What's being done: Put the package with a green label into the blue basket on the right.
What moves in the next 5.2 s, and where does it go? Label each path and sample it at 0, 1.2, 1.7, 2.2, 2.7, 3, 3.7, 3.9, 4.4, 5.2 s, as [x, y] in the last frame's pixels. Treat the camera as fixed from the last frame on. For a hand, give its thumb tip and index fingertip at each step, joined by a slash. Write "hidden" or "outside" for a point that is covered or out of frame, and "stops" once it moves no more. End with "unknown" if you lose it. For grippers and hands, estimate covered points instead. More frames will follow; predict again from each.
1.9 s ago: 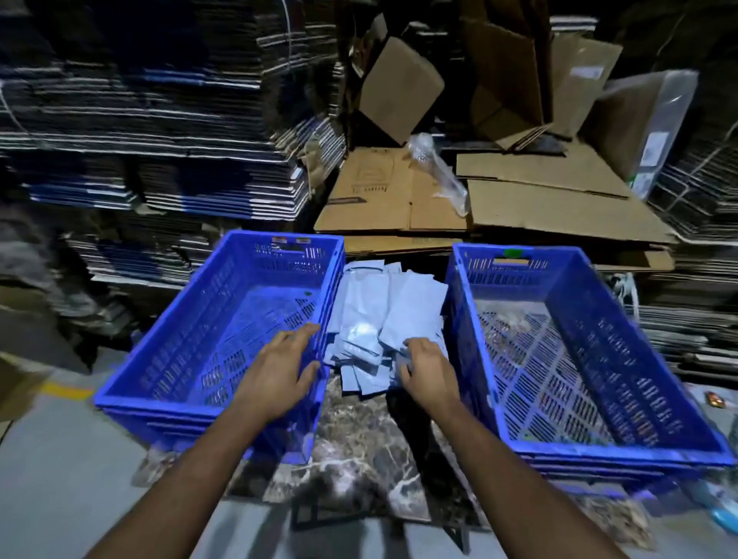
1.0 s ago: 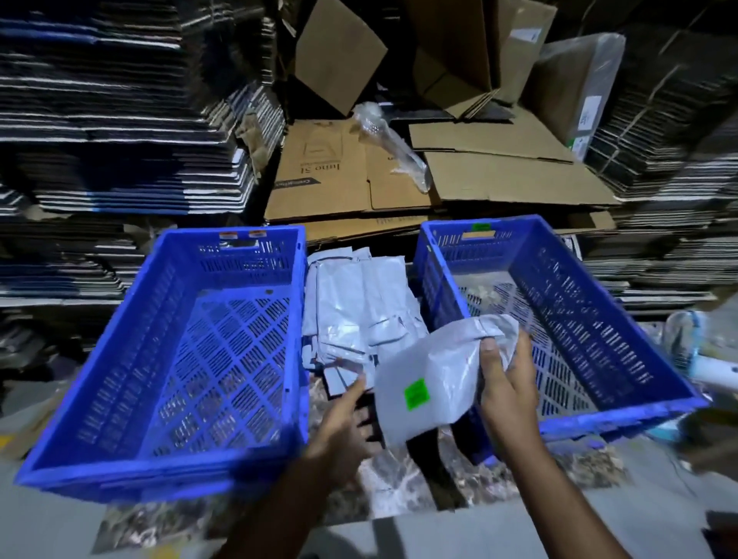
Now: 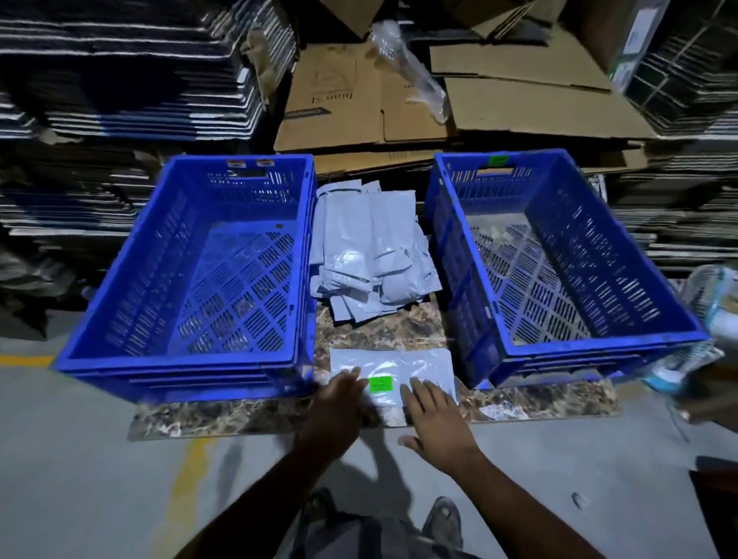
white package with green label: [392, 380] [459, 209] [501, 214] [484, 219] stops
white package with green label: [347, 236] [347, 236] [347, 236] [347, 236] [343, 215] [366, 207] [402, 214] [403, 209] [450, 214] [476, 246]
left hand: [357, 417]/[365, 391] [434, 243]/[423, 216] [476, 241]/[469, 215] [444, 242]/[438, 222] [349, 249]/[347, 232] [346, 204]/[344, 212] [381, 218]/[376, 184] [384, 223]/[379, 183] [430, 233]/[422, 185] [470, 262]/[469, 238]
right hand: [409, 459]/[414, 404] [462, 266]/[483, 219] [497, 237]/[499, 215] [487, 210]/[491, 198] [431, 222]/[425, 219] [420, 229]/[413, 226] [419, 222]/[423, 189] [423, 230]/[428, 189] [469, 234]/[477, 181] [498, 250]/[495, 233]

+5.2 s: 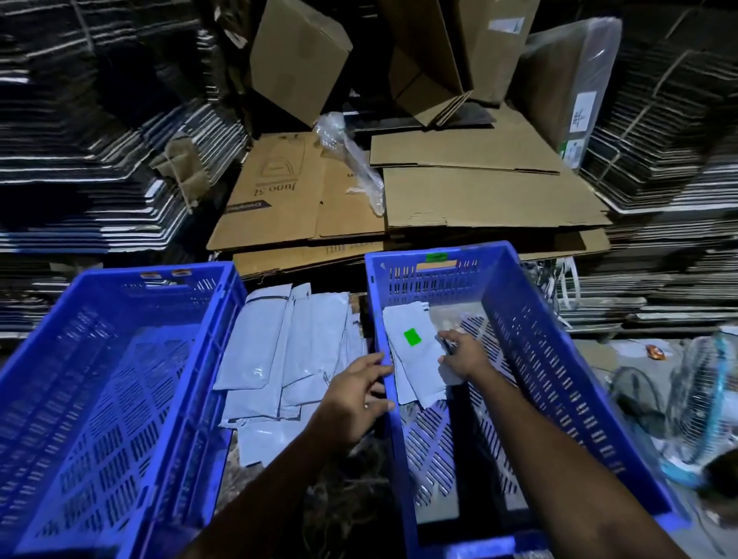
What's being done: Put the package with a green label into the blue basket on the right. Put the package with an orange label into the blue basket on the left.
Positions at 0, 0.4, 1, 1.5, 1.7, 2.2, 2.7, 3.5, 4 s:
white package with green label: [420, 352] [403, 360] stops
white package with orange label: [254, 340] [254, 340] [250, 322] [250, 362] [228, 374] [96, 421] [18, 443] [21, 517] [21, 517]
white package with orange label and black strip: hidden hidden hidden hidden hidden hidden hidden [201, 356] [256, 330]
left hand: [385, 403]/[386, 369] [286, 370]/[281, 349] [242, 349]/[241, 352] [200, 389]/[212, 371] [219, 413]/[194, 359] [75, 448]/[71, 404] outside [57, 405]/[65, 376] [276, 357]/[259, 348]
right hand: [442, 360]/[440, 337] [397, 334]/[390, 325] [314, 396]/[303, 391] [271, 392]/[277, 337] [271, 404]/[252, 358] [125, 456]/[127, 390] [43, 466]/[53, 413] [103, 417]/[91, 401] [315, 415]/[300, 409]

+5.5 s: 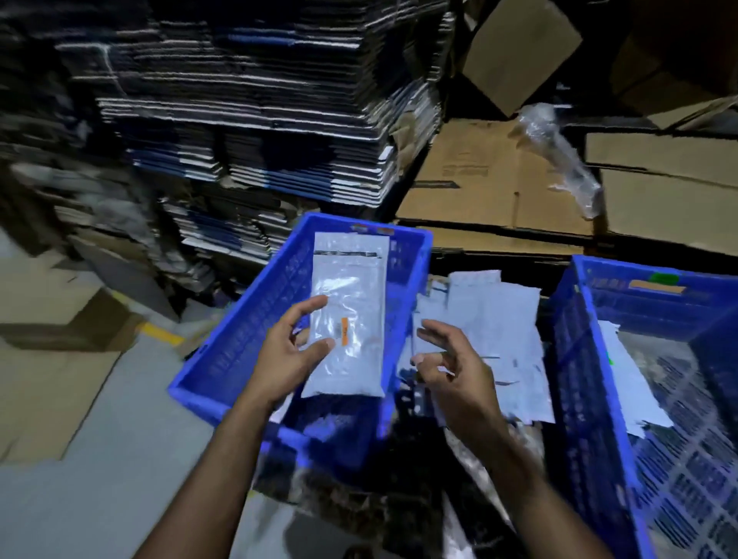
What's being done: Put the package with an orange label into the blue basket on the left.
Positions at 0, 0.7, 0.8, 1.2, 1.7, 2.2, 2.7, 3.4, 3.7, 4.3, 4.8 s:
white package with orange label and black strip: [347, 315] [292, 366] [299, 365] [286, 371] stops
white package with orange label: hidden [459, 311] [459, 311] [473, 313] [497, 314] [532, 358] [525, 346] [413, 328] [307, 336] [291, 364] [276, 367]
left hand: [331, 344]/[330, 303] [290, 361]/[290, 357] [302, 346]/[300, 339] [428, 341]/[434, 320] [454, 342]/[453, 328] [500, 345]/[512, 325] [496, 349]/[495, 321] [382, 348]/[384, 308] [274, 350]/[281, 315] [308, 398]/[328, 379] [370, 356]/[370, 337]
right hand: [417, 359]/[419, 327] [345, 396]/[355, 362] [355, 382]/[368, 356] [492, 344]/[513, 343] [506, 339]/[523, 353] [542, 370]/[549, 342] [568, 358]/[551, 344] [439, 361]/[449, 313] [361, 367]/[361, 325] [356, 372]/[351, 343] [486, 344]/[490, 334]

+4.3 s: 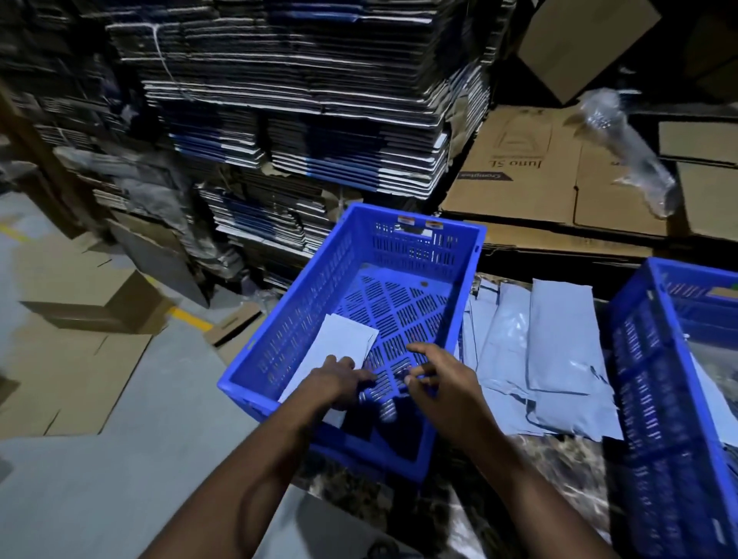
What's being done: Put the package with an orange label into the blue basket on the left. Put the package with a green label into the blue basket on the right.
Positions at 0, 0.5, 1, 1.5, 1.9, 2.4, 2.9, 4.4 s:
white package with green label: [717, 403] [717, 403] [717, 403] [717, 403] [717, 403] [717, 403] [717, 403] outside
white package with orange label: [331, 360] [310, 361] stops
white package with green label and black strip: [563, 337] [577, 325] [573, 361] [593, 391] [656, 380] [733, 394] outside outside
left hand: [352, 397]/[371, 377] [427, 360]/[425, 339] [524, 367]/[530, 363] [578, 378]/[599, 358] [591, 367]/[615, 357] [657, 400]/[649, 339] [734, 475]/[722, 409] outside/[719, 402]
right hand: [413, 376]/[408, 345] [549, 351]/[554, 341] [600, 351]/[601, 350] [665, 383]/[661, 363] [665, 395]/[692, 353] [702, 441]/outside outside outside

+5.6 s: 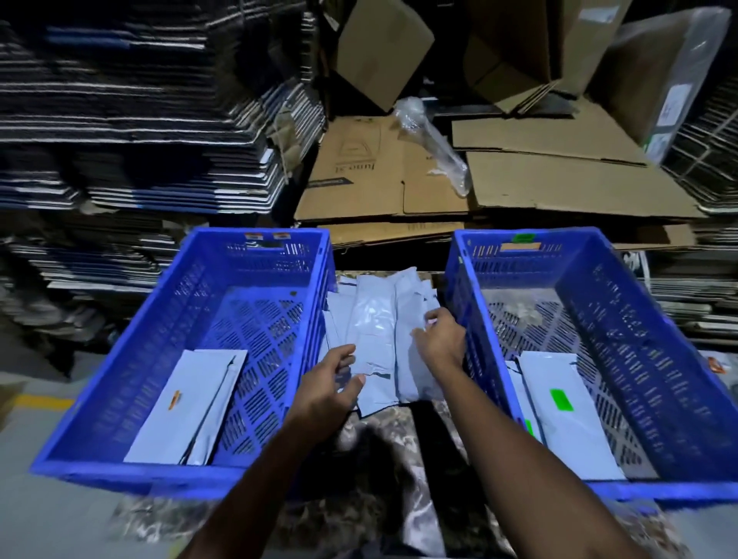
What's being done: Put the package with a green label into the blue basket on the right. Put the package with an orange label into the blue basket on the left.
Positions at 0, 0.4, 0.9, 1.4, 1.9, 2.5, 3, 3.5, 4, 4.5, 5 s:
crumpled white package with orange label: [415, 328] [409, 337] [415, 309] [385, 335] [255, 344] [194, 384] [172, 403] stops
white package with tilted green label: [372, 326] [372, 326] [372, 326] [372, 326] [372, 326] [372, 326] [373, 321] [379, 339] [394, 314] [384, 315] [499, 323]
left hand: [362, 374]/[354, 345] [381, 325]/[383, 315] [378, 300]/[384, 278] [382, 319]/[370, 284] [250, 358]/[237, 309] [179, 412]/[177, 390] [316, 362]/[315, 338] [339, 345]/[330, 319] [385, 331]/[381, 302] [360, 317]/[361, 293] [463, 331]/[451, 293]
right hand: [418, 328]/[428, 319] [425, 313]/[426, 315] [434, 316]/[444, 327] [400, 344]/[411, 320] [287, 357]/[288, 339] [246, 392]/[236, 390] [370, 343]/[397, 338] [389, 343]/[388, 334] [444, 327]/[431, 324] [420, 347]/[417, 310] [514, 360]/[521, 304]

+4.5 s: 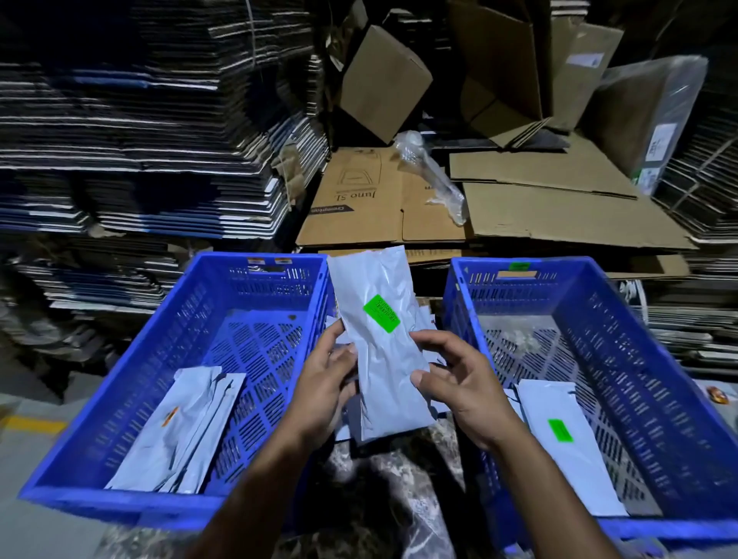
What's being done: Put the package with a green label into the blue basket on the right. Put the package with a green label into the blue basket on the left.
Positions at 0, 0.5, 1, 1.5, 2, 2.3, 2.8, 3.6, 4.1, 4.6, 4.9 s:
white package with tilted green label: [381, 342] [496, 352] [533, 432] [517, 419] [517, 419] [517, 419] [517, 419] [517, 419] [517, 419] [517, 419] hidden
glossy white package with green label and black strip: hidden hidden [416, 337] [416, 337] [402, 348] [410, 348] [404, 378] [395, 355] [226, 374] [357, 350] [544, 342]
left hand: [357, 344]/[358, 319] [458, 358]/[446, 321] [504, 406]/[500, 368] [433, 379]/[434, 344] [326, 379]/[322, 346] [320, 381]/[318, 349] [339, 350]/[352, 359] [375, 377]/[361, 329] [214, 391]/[193, 346] [337, 373]/[321, 325] [446, 380]/[445, 343]
right hand: [415, 374]/[413, 338] [508, 389]/[515, 333] [562, 449]/[538, 401] [496, 336]/[486, 328] [407, 366]/[425, 349] [406, 374]/[410, 381] [400, 360]/[403, 353] [415, 379]/[419, 337] [285, 398]/[288, 370] [367, 367]/[397, 308] [553, 360]/[561, 322]

